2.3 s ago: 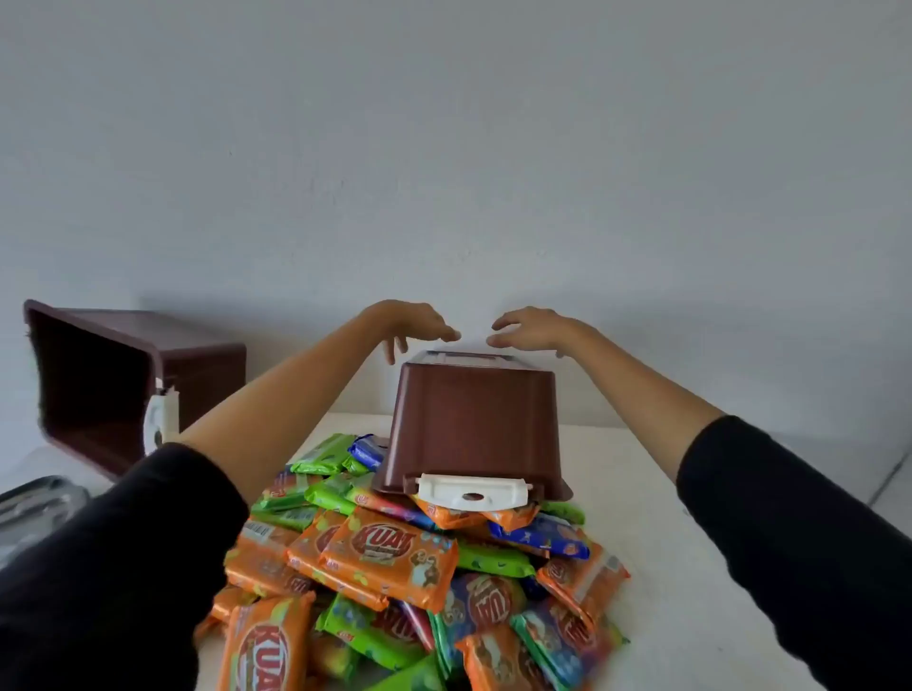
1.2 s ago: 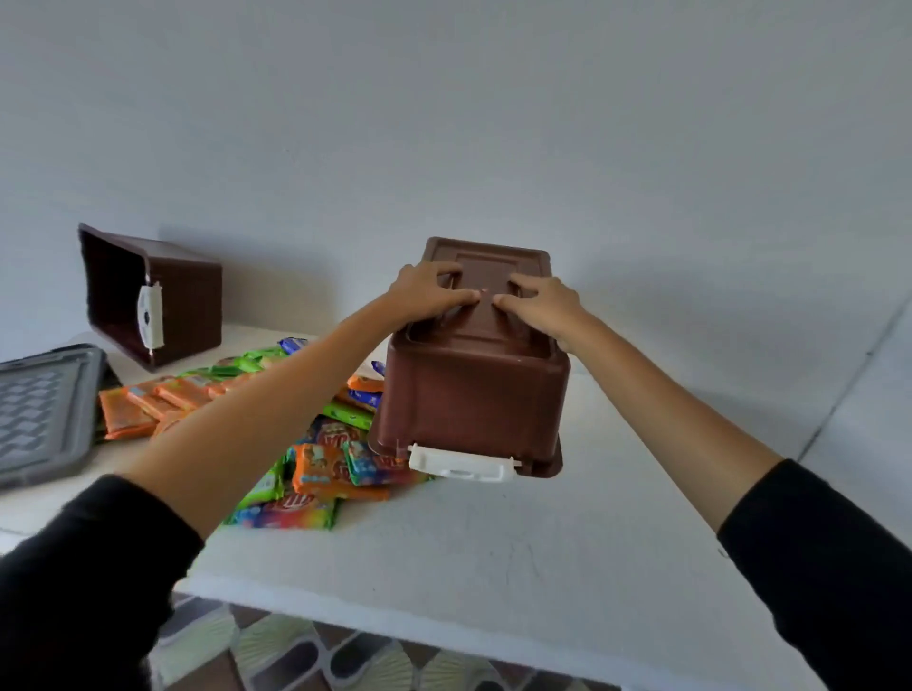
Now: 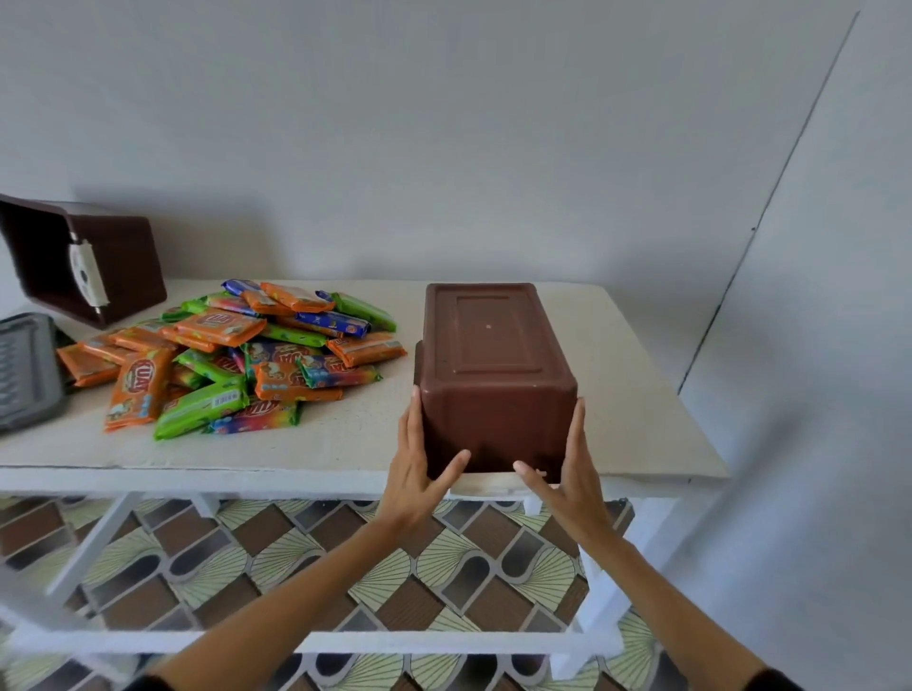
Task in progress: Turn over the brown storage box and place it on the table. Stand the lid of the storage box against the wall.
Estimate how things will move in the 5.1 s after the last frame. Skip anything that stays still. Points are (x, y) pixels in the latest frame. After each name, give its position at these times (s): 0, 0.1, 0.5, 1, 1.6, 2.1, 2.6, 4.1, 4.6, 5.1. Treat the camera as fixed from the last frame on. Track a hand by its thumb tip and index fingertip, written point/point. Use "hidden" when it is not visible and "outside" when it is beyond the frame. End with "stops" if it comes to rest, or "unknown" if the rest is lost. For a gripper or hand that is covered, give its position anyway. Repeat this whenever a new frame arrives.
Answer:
brown storage box: (493, 378) (493, 379) (517, 284) (526, 288) (509, 366) (499, 392) (510, 375) (493, 378) (483, 369) (483, 369)
gray patterned box lid: (24, 370) (24, 370) (24, 370) (24, 370) (24, 370) (24, 370) (24, 370) (24, 370) (24, 370) outside
left hand: (471, 448)/(422, 381) (477, 442)/(418, 380) (473, 234)/(439, 190) (475, 290)/(427, 238) (473, 285)/(432, 267) (542, 383)/(515, 348) (438, 346)/(450, 325) (390, 298)/(381, 280) (104, 298)/(97, 283) outside
right hand: (513, 455)/(571, 389) (515, 450)/(572, 385) (588, 230)/(592, 198) (569, 280)/(636, 232) (556, 316)/(600, 292) (550, 330)/(544, 322) (547, 366)/(550, 341) (512, 302)/(513, 283) (174, 270)/(170, 248) outside

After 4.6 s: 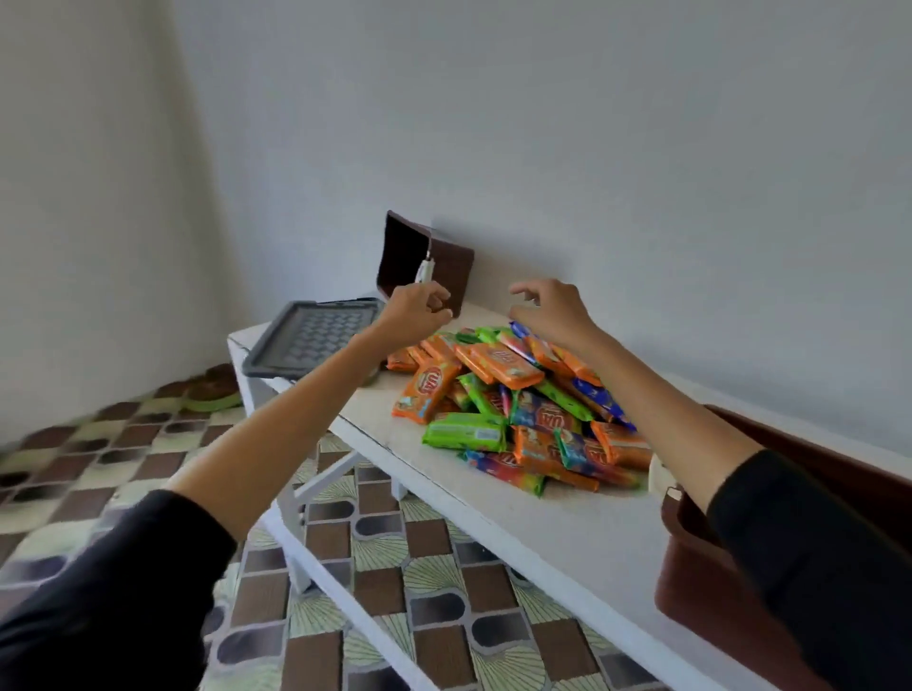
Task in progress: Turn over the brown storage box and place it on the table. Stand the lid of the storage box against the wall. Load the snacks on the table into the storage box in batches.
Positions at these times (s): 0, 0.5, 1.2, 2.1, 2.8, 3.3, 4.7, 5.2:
gray patterned box lid: (316, 338) (312, 326) (319, 320) (660, 213) (869, 324) (841, 342) stops
orange snack packet: (506, 365) (506, 365) (506, 365) (506, 365) (506, 365) (506, 365) (506, 375) (511, 390)
left hand: (446, 315)/(445, 300) (291, 307)/(289, 302) (303, 319)/(278, 300) (613, 254)/(601, 194) (793, 360)/(798, 283) (772, 369)/(783, 296) (522, 363)/(487, 342) (501, 414)/(522, 357)
right hand: (507, 310)/(509, 289) (359, 313)/(361, 301) (345, 335)/(357, 311) (675, 256)/(707, 205) (886, 377)/outside (873, 393)/outside (550, 354)/(552, 334) (563, 368)/(549, 336)

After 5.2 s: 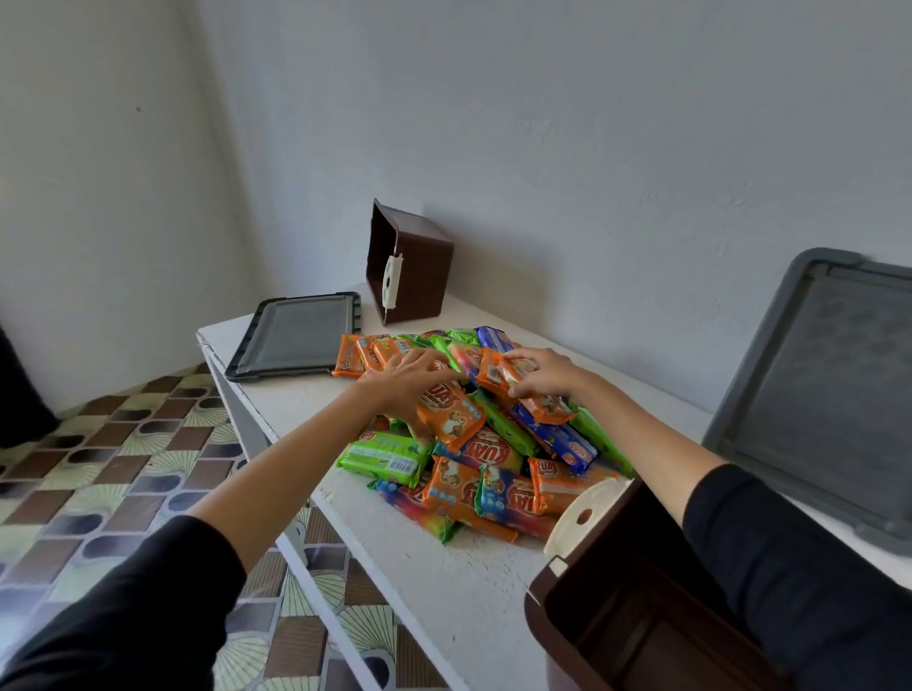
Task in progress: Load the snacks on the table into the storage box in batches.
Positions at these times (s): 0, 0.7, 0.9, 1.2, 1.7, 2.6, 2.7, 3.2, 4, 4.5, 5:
orange snack packet: (446, 413) (456, 378) (507, 375) (671, 465) (738, 629) (701, 641) (706, 643) (700, 641) hidden hidden hidden
orange snack packet: (539, 396) (561, 361) (633, 355) (832, 533) outside outside outside outside outside stops
green snack packet: (383, 457) (383, 457) (383, 457) (383, 457) (383, 457) (383, 457) (383, 457) (383, 457) (394, 456) (383, 470) (381, 477)
rainbow snack packet: (513, 500) (513, 500) (513, 500) (513, 500) (513, 500) (513, 500) (513, 500) (513, 500) (504, 496) (463, 470) (469, 479)
left hand: (429, 442)/(467, 375) (457, 415)/(476, 360) (510, 412)/(524, 347) (663, 527)/(686, 426) (726, 680)/(762, 583) (684, 649)/(724, 620) (694, 651)/(731, 627) (733, 658)/(760, 623) (381, 490)/(419, 429) (385, 497)/(423, 441) (385, 505)/(416, 453)
right hand: (507, 392)/(502, 351) (534, 363)/(531, 316) (602, 364)/(594, 306) (764, 526)/(761, 431) outside/(802, 647) outside/(813, 659) outside/(813, 661) outside/(793, 645) (509, 537)/(484, 456) (457, 491)/(455, 438) (469, 522)/(473, 446)

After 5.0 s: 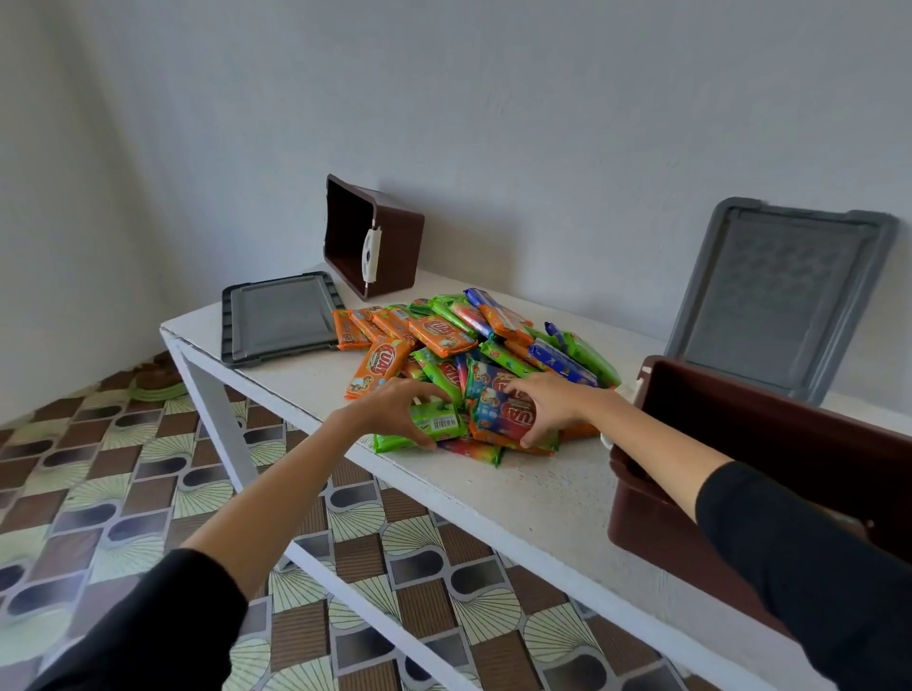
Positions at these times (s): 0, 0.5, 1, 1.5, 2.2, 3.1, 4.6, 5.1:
green snack packet: (423, 426) (484, 361) (727, 433) (746, 481) (729, 483) (716, 477) stops
rainbow snack packet: (509, 409) (600, 328) (853, 478) (841, 520) (824, 518) (848, 523) stops
orange snack packet: (378, 366) (378, 366) (378, 366) (378, 366) (378, 366) (378, 366) (386, 355) (648, 349)
orange snack packet: (507, 426) (507, 426) (507, 426) (507, 426) (507, 426) (507, 426) (517, 365) (787, 390)
left hand: (438, 446)/(451, 400) (498, 387)/(518, 334) (735, 464)/(773, 412) (734, 496)/(778, 463) (712, 502)/(759, 462) (733, 370)/(731, 360) (411, 368)/(406, 325) (661, 377)/(689, 319)
right hand: (515, 444)/(498, 386) (594, 363)/(597, 298) (822, 499)/(824, 423) (831, 541)/(830, 472) (798, 533)/(796, 468) (718, 418)/(711, 396) (507, 397)/(501, 336) (758, 409)/(744, 336)

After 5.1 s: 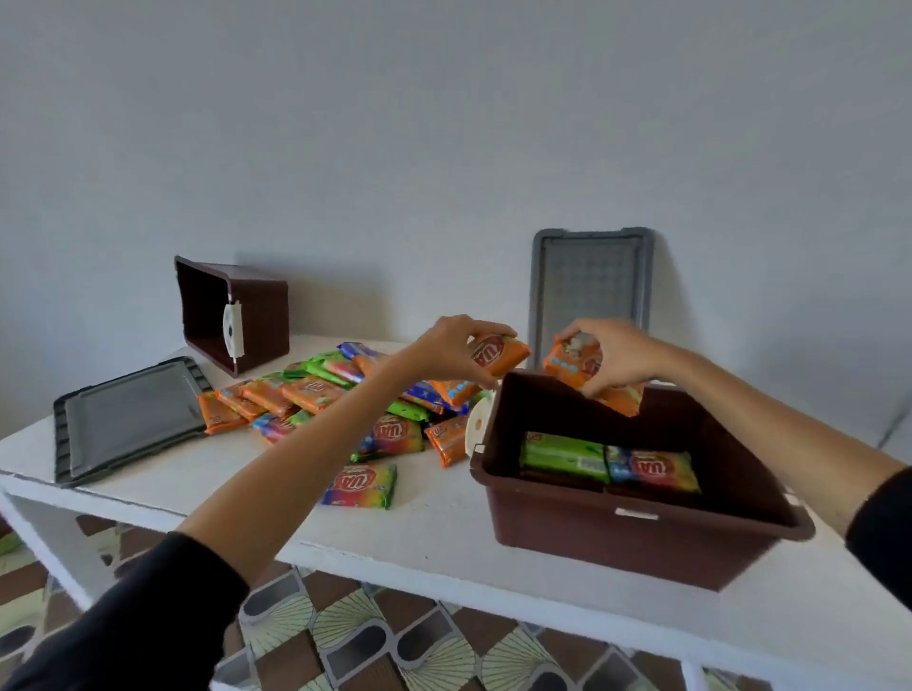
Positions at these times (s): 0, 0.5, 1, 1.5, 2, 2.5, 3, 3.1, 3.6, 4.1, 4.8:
orange snack packet: (482, 365) (583, 450) (579, 451) (567, 448) (567, 448) (567, 448) (567, 448) (567, 448) (567, 448) (567, 448) hidden
orange snack packet: (591, 373) (655, 445) (643, 458) (652, 449) (652, 449) (652, 449) (652, 449) (652, 449) (652, 449) (652, 449) hidden
rainbow snack packet: (356, 486) (356, 486) (356, 486) (356, 486) (356, 486) (354, 490) (353, 488) (352, 488) (351, 485) (423, 363) (579, 437)
blue snack packet: (423, 395) (423, 395) (423, 395) (423, 395) (425, 395) (426, 395) (443, 422) (442, 421) (425, 413) (509, 329) (651, 448)
left hand: (500, 386)/(512, 334) (571, 466)/(609, 431) (575, 465)/(602, 427) (513, 362)/(518, 348) (357, 468)/(355, 451) (358, 513)/(348, 462) (368, 509)/(378, 458) (366, 508)/(378, 459) (365, 499)/(376, 450) (435, 387)/(446, 340) (584, 458)/(603, 423)
right hand: (577, 394)/(557, 338) (652, 474)/(624, 411) (642, 480)/(617, 429) (544, 398)/(527, 380) (394, 413)/(374, 385) (421, 424)/(406, 368) (440, 441)/(412, 381) (439, 441)/(413, 382) (432, 436)/(395, 381) (510, 358)/(491, 290) (661, 468)/(637, 422)

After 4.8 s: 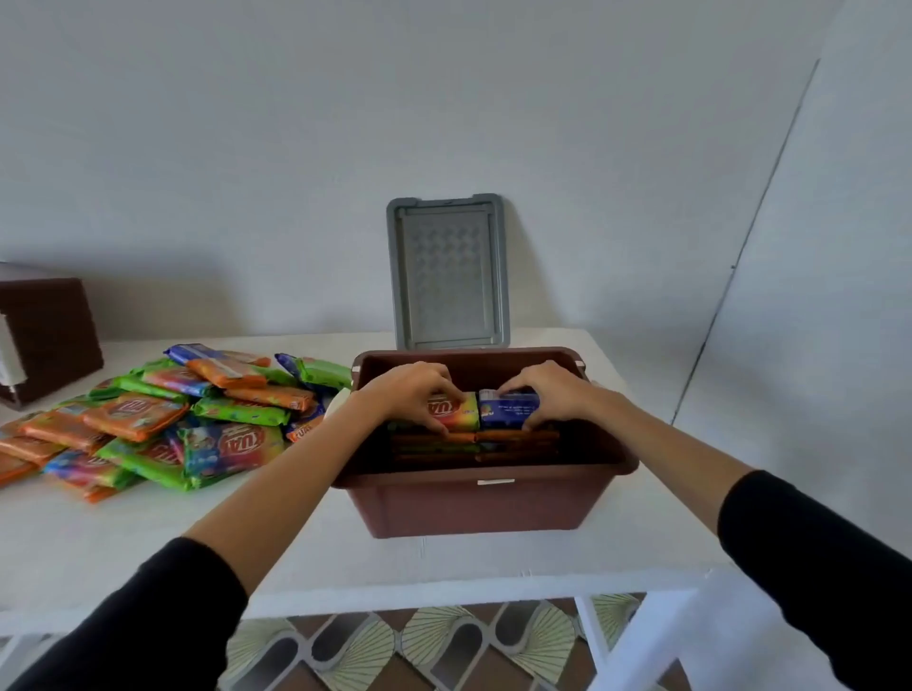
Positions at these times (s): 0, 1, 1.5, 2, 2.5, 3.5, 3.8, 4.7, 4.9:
orange snack packet: hidden hidden hidden (236, 372) (232, 373) (290, 333) (391, 329) (437, 411) (435, 410)
green snack packet: (325, 369) (325, 369) (325, 369) (330, 375) (330, 378) (376, 301) (474, 322) (510, 399) (506, 400)
left hand: (450, 432)/(467, 393) (460, 413)/(461, 385) (293, 349)/(293, 331) (271, 366)/(217, 351) (265, 371)/(251, 357) (308, 346)/(309, 304) (414, 344)/(418, 307) (460, 415)/(466, 374) (460, 416)/(470, 376)
right hand: (520, 427)/(497, 386) (486, 415)/(482, 381) (361, 336)/(346, 305) (351, 396)/(307, 352) (339, 397)/(318, 365) (361, 317)/(364, 277) (462, 345)/(454, 296) (513, 421)/(486, 379) (508, 420)/(482, 383)

